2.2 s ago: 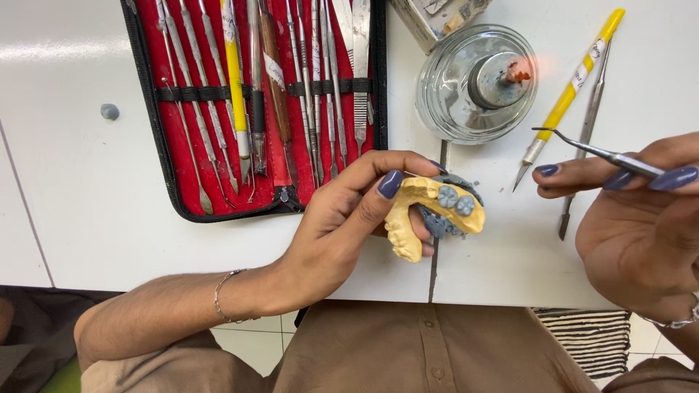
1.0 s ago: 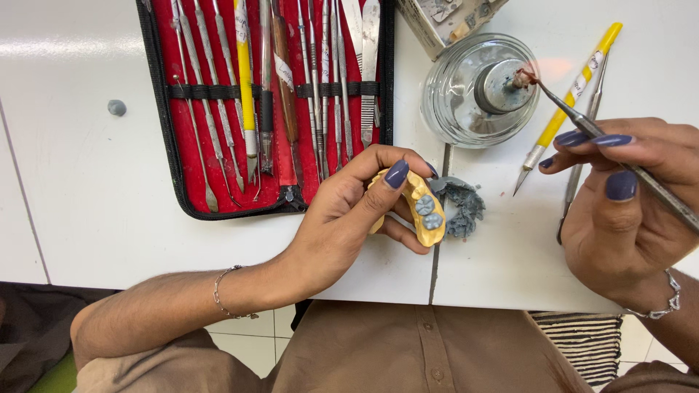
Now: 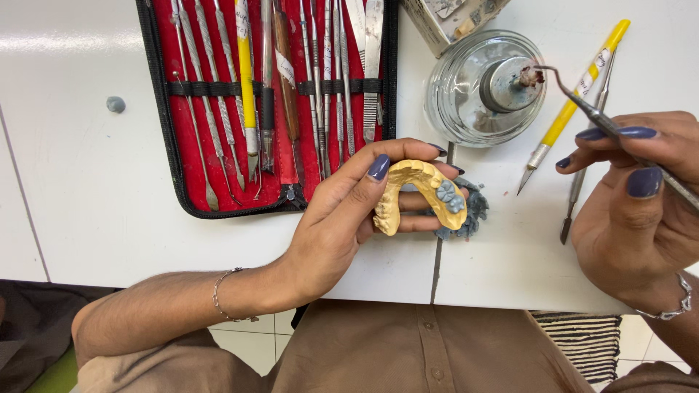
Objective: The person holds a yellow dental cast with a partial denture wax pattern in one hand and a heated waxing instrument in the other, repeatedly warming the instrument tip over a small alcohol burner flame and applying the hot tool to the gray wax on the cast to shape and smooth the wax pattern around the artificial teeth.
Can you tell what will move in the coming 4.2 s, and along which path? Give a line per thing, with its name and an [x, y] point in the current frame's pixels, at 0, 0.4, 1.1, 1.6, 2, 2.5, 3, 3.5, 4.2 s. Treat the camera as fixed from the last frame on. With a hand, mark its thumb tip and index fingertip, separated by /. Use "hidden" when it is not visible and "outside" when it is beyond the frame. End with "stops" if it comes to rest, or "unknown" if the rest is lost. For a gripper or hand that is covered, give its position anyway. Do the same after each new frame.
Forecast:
yellow dental cast with gray wax teeth: [418, 178] [403, 172] [406, 173] [419, 169] [421, 169] [424, 173] [426, 178] stops
curved-tip metal waxing instrument: [628, 146] [618, 184] [606, 153] [642, 147] [654, 130] [604, 220] [599, 221] stops
left hand: [378, 164]/[430, 152] [362, 155]/[412, 147] [371, 173]/[415, 143] [379, 178]/[417, 139] [379, 175]/[419, 144] [381, 177]/[421, 152] [381, 180]/[424, 155] [383, 182]/[426, 154] [382, 187]/[421, 165]
right hand: [638, 179]/[629, 144] [633, 171]/[608, 185] [567, 159]/[545, 162] [667, 162]/[631, 156] [677, 175]/[647, 147] [651, 241]/[602, 206] [626, 236]/[599, 200] [624, 240]/[589, 204] [620, 238]/[585, 208]

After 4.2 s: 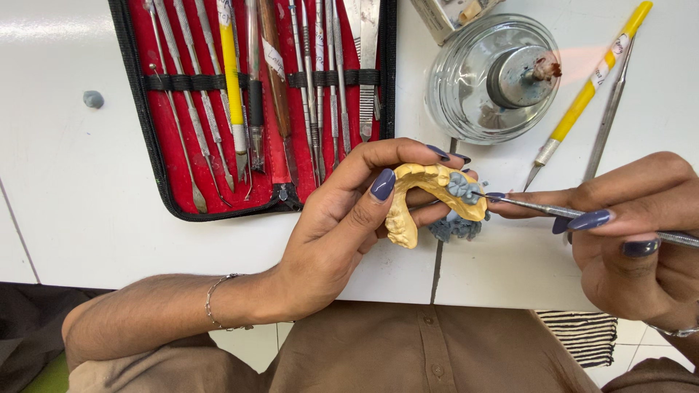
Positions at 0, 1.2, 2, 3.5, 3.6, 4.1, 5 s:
yellow dental cast with gray wax teeth: [428, 180] [428, 187] [417, 165] [428, 176] stops
curved-tip metal waxing instrument: [606, 221] [648, 140] [613, 153] [665, 131] [657, 138] [610, 235] [606, 237]
left hand: [381, 184]/[423, 160] [379, 182]/[428, 173] [372, 165]/[413, 135] [381, 177]/[426, 153] [382, 180]/[426, 156] [385, 183]/[425, 158] [387, 184]/[428, 154]
right hand: [634, 239]/[596, 205] [670, 183]/[644, 155] [601, 141]/[572, 172] [676, 175]/[641, 145] [676, 185]/[626, 156] [666, 251]/[602, 219] [623, 258]/[592, 217]

